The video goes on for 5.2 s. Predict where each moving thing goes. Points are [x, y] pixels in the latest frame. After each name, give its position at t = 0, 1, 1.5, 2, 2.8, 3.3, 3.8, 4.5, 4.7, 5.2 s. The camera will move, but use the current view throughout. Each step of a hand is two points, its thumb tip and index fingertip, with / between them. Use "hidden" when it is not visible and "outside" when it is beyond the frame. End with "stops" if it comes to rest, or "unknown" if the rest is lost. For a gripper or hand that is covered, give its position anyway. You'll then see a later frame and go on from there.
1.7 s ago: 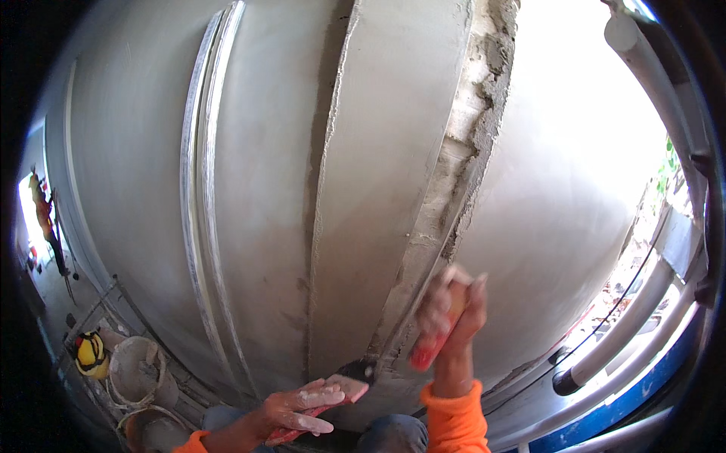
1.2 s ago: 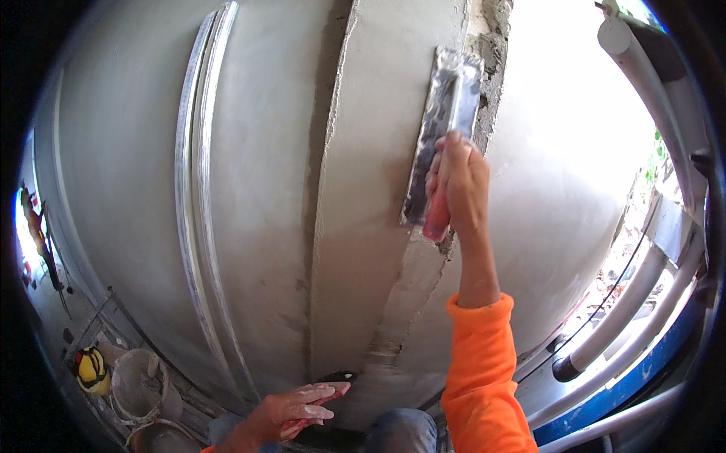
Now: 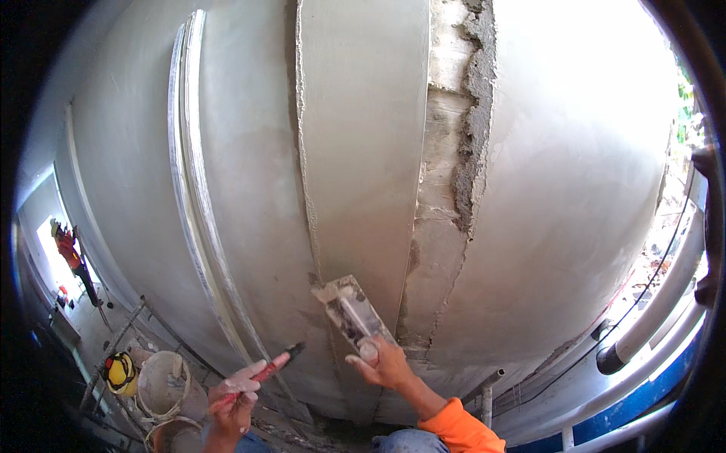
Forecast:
steel trowel with red handle: [357, 317] [490, 305] [416, 240] [365, 305] [362, 353] [475, 303] [445, 228] [433, 238] [432, 250] [410, 325]
paintbrush with red handle: [263, 371] [331, 391] [279, 376] [270, 378] [275, 356] [358, 392] [330, 387] [320, 394] [318, 397] [309, 398]
left hand: [254, 395]/[254, 387] [327, 416]/[343, 408] [273, 401]/[285, 391] [261, 403]/[272, 392] [266, 369]/[270, 361] [356, 414]/[372, 410] [329, 405]/[344, 400] [317, 414]/[335, 406] [312, 415]/[332, 407] [307, 416]/[325, 408]
right hand: [350, 355]/[362, 341] [506, 327]/[498, 315] [409, 291]/[406, 273] [371, 343]/[369, 334] [363, 387]/[367, 373] [462, 329]/[465, 322] [446, 246]/[451, 236] [433, 247]/[439, 237] [432, 265]/[436, 256] [411, 333]/[415, 328]

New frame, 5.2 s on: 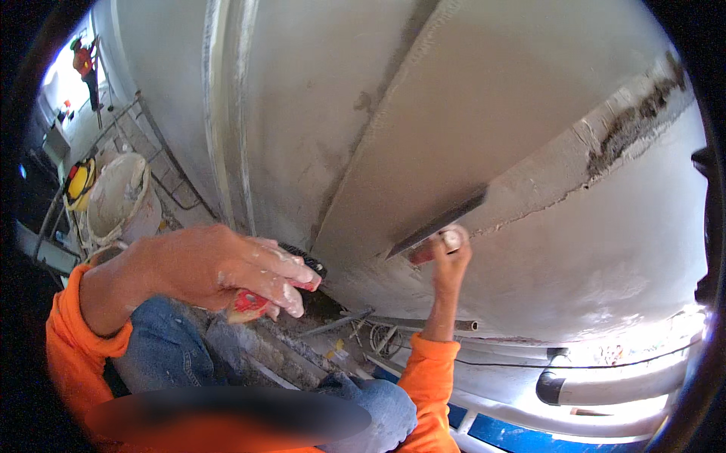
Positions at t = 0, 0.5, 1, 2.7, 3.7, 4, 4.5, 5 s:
steel trowel with red handle: [438, 225] [381, 303] [521, 304] [452, 199] [377, 316] [401, 321] [403, 312] [374, 298]
paintbrush with red handle: [281, 281] [379, 280] [326, 342] [253, 276] [325, 308] [286, 310] [283, 294] [267, 294]
left hand: [267, 309]/[301, 310] [347, 308]/[370, 311] [319, 342]/[334, 346] [237, 292]/[263, 294] [324, 321]/[329, 317] [282, 317]/[284, 313] [282, 304]/[284, 302] [264, 303]/[267, 301]
right hand: [434, 236]/[440, 232] [376, 312]/[384, 306] [502, 319]/[508, 311] [410, 246]/[418, 223] [368, 345]/[372, 329] [391, 336]/[398, 325] [388, 320]/[398, 316] [369, 310]/[379, 302]

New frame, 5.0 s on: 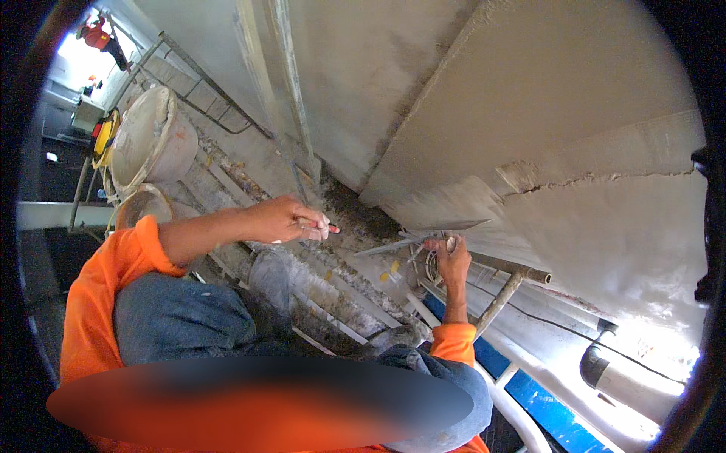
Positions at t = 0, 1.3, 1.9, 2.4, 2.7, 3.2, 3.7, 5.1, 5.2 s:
steel trowel with red handle: [446, 230] [438, 195] [468, 189] [485, 280] [476, 306] [479, 278] [555, 277] [622, 311] [624, 308]
paintbrush with red handle: [323, 226] [312, 230] [318, 228] [331, 194] [310, 168] [427, 212] [479, 208] [138, 251] [126, 237]
left hand: [320, 238]/[324, 235] [302, 244]/[309, 239] [310, 243]/[320, 236] [322, 202]/[326, 200] [302, 177]/[304, 171] [415, 231]/[414, 228] [473, 191]/[472, 191] [140, 252]/[137, 243] [137, 257]/[133, 248]
right hand: [439, 244]/[451, 235] [439, 205]/[442, 196] [465, 205]/[471, 194] [466, 310]/[478, 302] [465, 327]/[475, 323] [464, 307]/[473, 306] [529, 342]/[534, 337] [613, 325]/[616, 326] [614, 325]/[617, 325]

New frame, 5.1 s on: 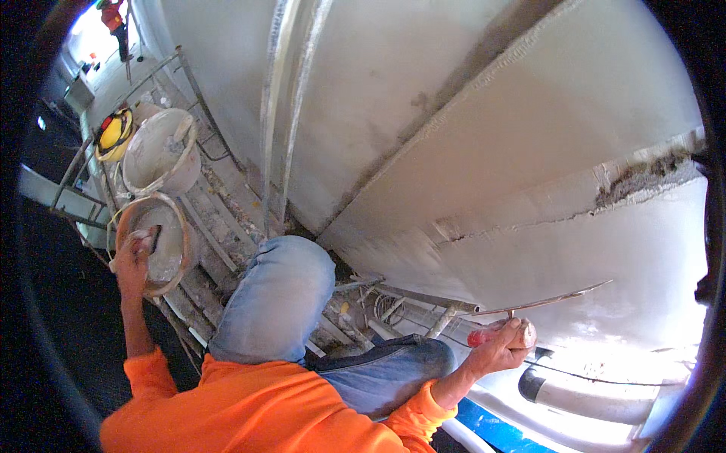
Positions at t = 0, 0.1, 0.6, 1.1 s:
steel trowel with red handle: [524, 310] [527, 309] [537, 304] [534, 330]
paintbrush with red handle: [143, 243] [136, 229] [133, 196] [134, 140]
left hand: [146, 245]/[142, 237] [144, 248]/[139, 240] [132, 237]/[123, 231] [127, 116]/[128, 104]
right hand: [517, 320]/[522, 322] [519, 320]/[524, 322] [514, 322]/[519, 326] [528, 341]/[525, 339]

